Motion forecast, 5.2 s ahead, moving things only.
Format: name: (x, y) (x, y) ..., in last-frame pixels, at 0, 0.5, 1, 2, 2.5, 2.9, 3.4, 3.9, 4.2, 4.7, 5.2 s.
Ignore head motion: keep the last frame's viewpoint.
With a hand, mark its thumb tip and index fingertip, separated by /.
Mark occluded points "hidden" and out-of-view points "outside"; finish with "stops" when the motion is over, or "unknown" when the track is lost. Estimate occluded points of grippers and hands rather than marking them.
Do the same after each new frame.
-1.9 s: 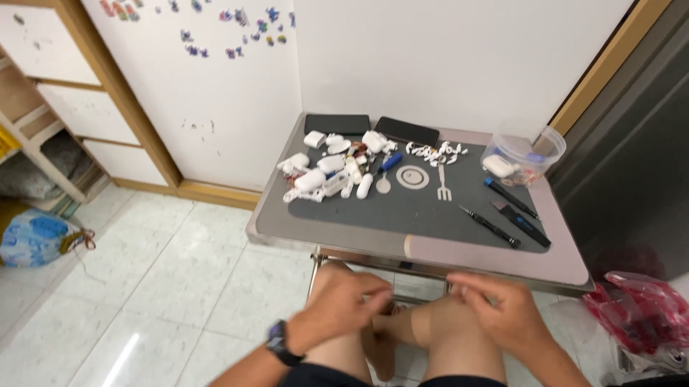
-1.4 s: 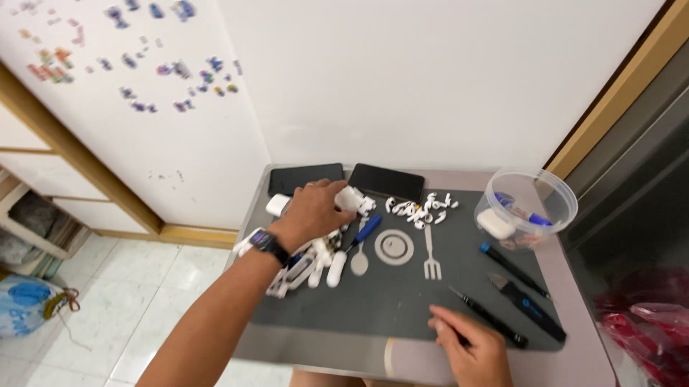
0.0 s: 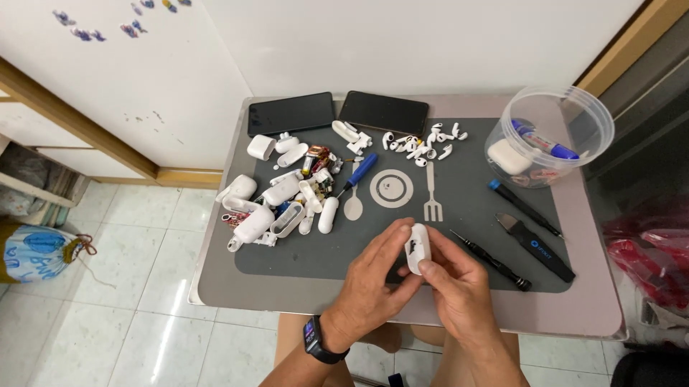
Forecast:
white earbud case body: (418, 248) (416, 252) (419, 255) (442, 263) stops
white case lid with blue mark: (344, 131) (344, 131) (344, 131) (350, 130) (442, 253) (403, 238) (409, 242) stops
small white plastic bracket: (360, 143) (360, 143) (360, 143) (360, 143) (360, 143) (360, 143) (365, 141) (352, 124) (344, 132) stops
left hand: (419, 268)/(407, 227) (427, 272)/(410, 224) (418, 270)/(418, 229) (341, 131)/(337, 133) (430, 261)/(428, 248) (412, 261)/(406, 247) (363, 150)/(352, 154) (345, 130)/(350, 125) (341, 120)/(345, 116) (323, 160)/(332, 148) (301, 155)/(329, 148)
right hand: (423, 265)/(425, 228) (436, 256)/(415, 238) (427, 256)/(434, 226) (470, 261)/(497, 223) (461, 269)/(464, 238) (442, 256)/(436, 235) (463, 250)/(460, 226) (463, 248)/(462, 225) (464, 250)/(463, 228) stops

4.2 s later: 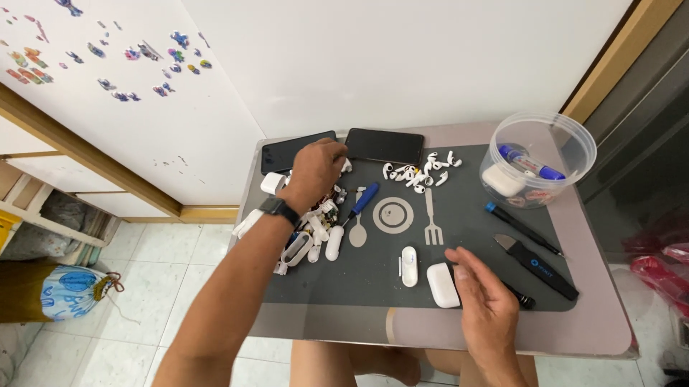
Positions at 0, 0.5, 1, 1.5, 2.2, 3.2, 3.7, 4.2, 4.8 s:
small battery with yellow tape: hidden (322, 186) (324, 184) (326, 183) (347, 186) (372, 231) (348, 230) (294, 172) (324, 170)
left hand: (342, 155)/(345, 152) (326, 193)/(334, 182) (306, 190)/(331, 181) (309, 187)/(336, 181) (343, 191)/(351, 174) (366, 234)/(368, 218) (340, 236)/(334, 230) (295, 172)/(293, 165) (288, 151)/(298, 157)
right hand: (460, 272)/(458, 250) (461, 273)/(461, 251) (463, 270)/(463, 251) (465, 268)/(465, 248) (462, 273)/(461, 252) (401, 298)/(403, 262) (403, 299)/(403, 271) (448, 279)/(449, 257) (463, 274)/(463, 261)

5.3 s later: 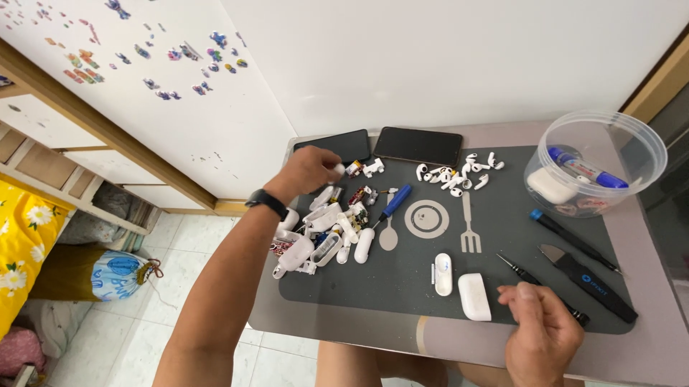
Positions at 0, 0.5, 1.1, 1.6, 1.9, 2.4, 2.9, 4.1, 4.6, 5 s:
white earbud holder insert: (337, 170) (327, 152) (331, 165) (334, 174) stops
battery assembly with white ends: hidden hidden hidden (361, 183) (377, 214) (399, 234) (386, 234) (421, 261) (429, 241) (422, 262)
left hand: (339, 174)/(341, 164) (323, 155)/(331, 133) (358, 181)/(359, 190) (361, 179)/(368, 169) (371, 214)/(384, 189) (391, 236)/(401, 211) (378, 232)/(385, 219) (430, 251)/(431, 254) (426, 253)/(429, 228) (415, 266)/(421, 242)
right hand: (526, 287)/(505, 300) (516, 284)/(505, 275) (510, 284)/(501, 275) (510, 284)/(501, 275) (509, 285)/(499, 275) (508, 285)/(498, 273) (507, 285)/(500, 273) (507, 286)/(499, 275) stops

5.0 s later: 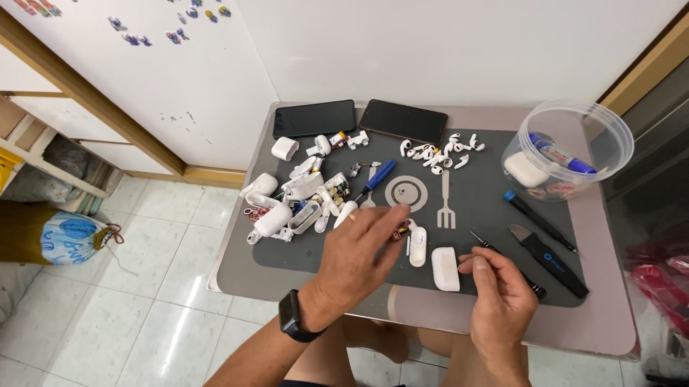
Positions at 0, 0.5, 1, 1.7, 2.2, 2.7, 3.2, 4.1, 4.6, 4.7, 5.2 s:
white earbud case body: (446, 269) (446, 269) (459, 262) (466, 265) stops
white case lid with blue mark: (418, 246) (418, 246) (439, 244) (446, 248) stops
battery assembly with white ends: (403, 229) (394, 248) (408, 251) (431, 256) stops
small gray metal hinge: (354, 170) (354, 170) (354, 170) (360, 181) (366, 193) hidden hidden (421, 258) stops
white oval case lid: (304, 167) (304, 167) (304, 167) (304, 167) (304, 167) (304, 167) (304, 167) (293, 162) (287, 159) (283, 159) (286, 164)
left hand: (395, 233)/(404, 208) (411, 245)/(391, 220) (431, 259)/(437, 240) (352, 159)/(354, 164) (355, 185)/(373, 176) (393, 242)/(392, 244) (421, 254)/(425, 245) (316, 145)/(297, 155) (291, 140)/(301, 143) (289, 140)/(299, 142) (288, 148)/(284, 156)
right hand: (481, 261)/(475, 250) (445, 263)/(459, 234) (459, 260)/(457, 239) (479, 259)/(479, 239) (479, 259)/(480, 240) (482, 258)/(483, 238) (489, 255)/(495, 238) (492, 250)/(497, 235) (490, 251)/(495, 236) (487, 252)/(493, 235) (495, 252)/(501, 237)

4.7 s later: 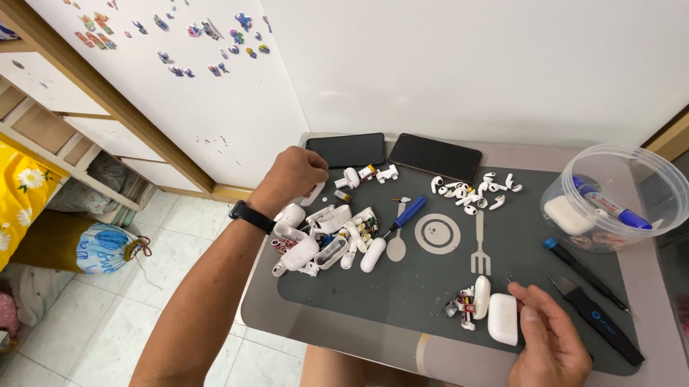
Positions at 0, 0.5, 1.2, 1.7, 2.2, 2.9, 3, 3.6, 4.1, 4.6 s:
white earbud case body: (503, 318) (503, 318) (503, 318) (527, 318) (526, 325) (514, 339) (509, 337) (521, 327) (526, 328) (553, 336)
white case lid with blue mark: (481, 297) (481, 297) (481, 297) (493, 300) (495, 307) (488, 301) stops
left hand: (319, 175)/(328, 177) (316, 181)/(312, 188) (444, 318)/(451, 301) (474, 314)/(480, 306) (475, 316)/(480, 312) (468, 315)/(480, 293) (467, 321)/(466, 279) (447, 320)/(446, 292) (412, 300)/(411, 272) (406, 294)/(417, 280)
right hand: (527, 308)/(532, 288) (535, 308)/(542, 291) outside/(576, 365) (511, 339)/(511, 342) (513, 340)/(515, 345) (541, 348)/(502, 315) (537, 341)/(506, 312) (536, 326)/(530, 316) (506, 346)/(536, 306) (542, 347)/(562, 326)

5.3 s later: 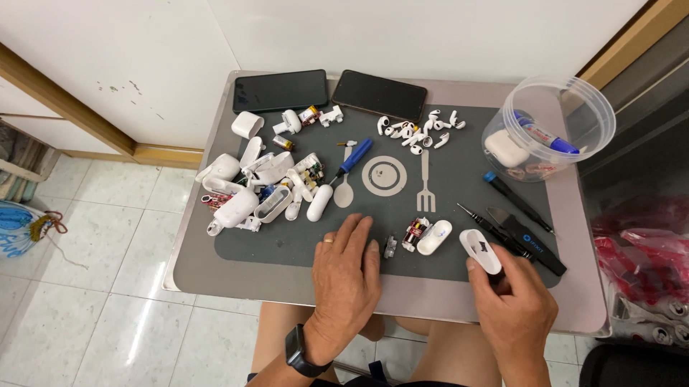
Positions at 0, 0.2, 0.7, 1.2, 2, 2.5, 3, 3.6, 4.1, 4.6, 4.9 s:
white plastic case insert: hidden hidden hidden hidden hidden hidden hidden hidden (317, 148) (315, 131) (308, 140)
left hand: (371, 244)/(368, 220) (373, 247)/(371, 219) (424, 271)/(413, 226) (397, 249)/(394, 211) (262, 100)/(280, 93) (290, 127)/(296, 112) (290, 122)/(283, 114) (282, 136)/(287, 141) (315, 155)/(302, 155) (316, 136)/(310, 137) (301, 145)/(315, 112)
right hand: (477, 263)/(489, 250) (478, 262)/(489, 248) (477, 258)/(486, 238) (468, 247)/(487, 230) (479, 247)/(497, 229) (491, 244)/(501, 230) (491, 241)/(505, 228) (488, 246)/(504, 226) (487, 235)/(499, 226) (494, 236)/(501, 228) (492, 238)/(502, 228)

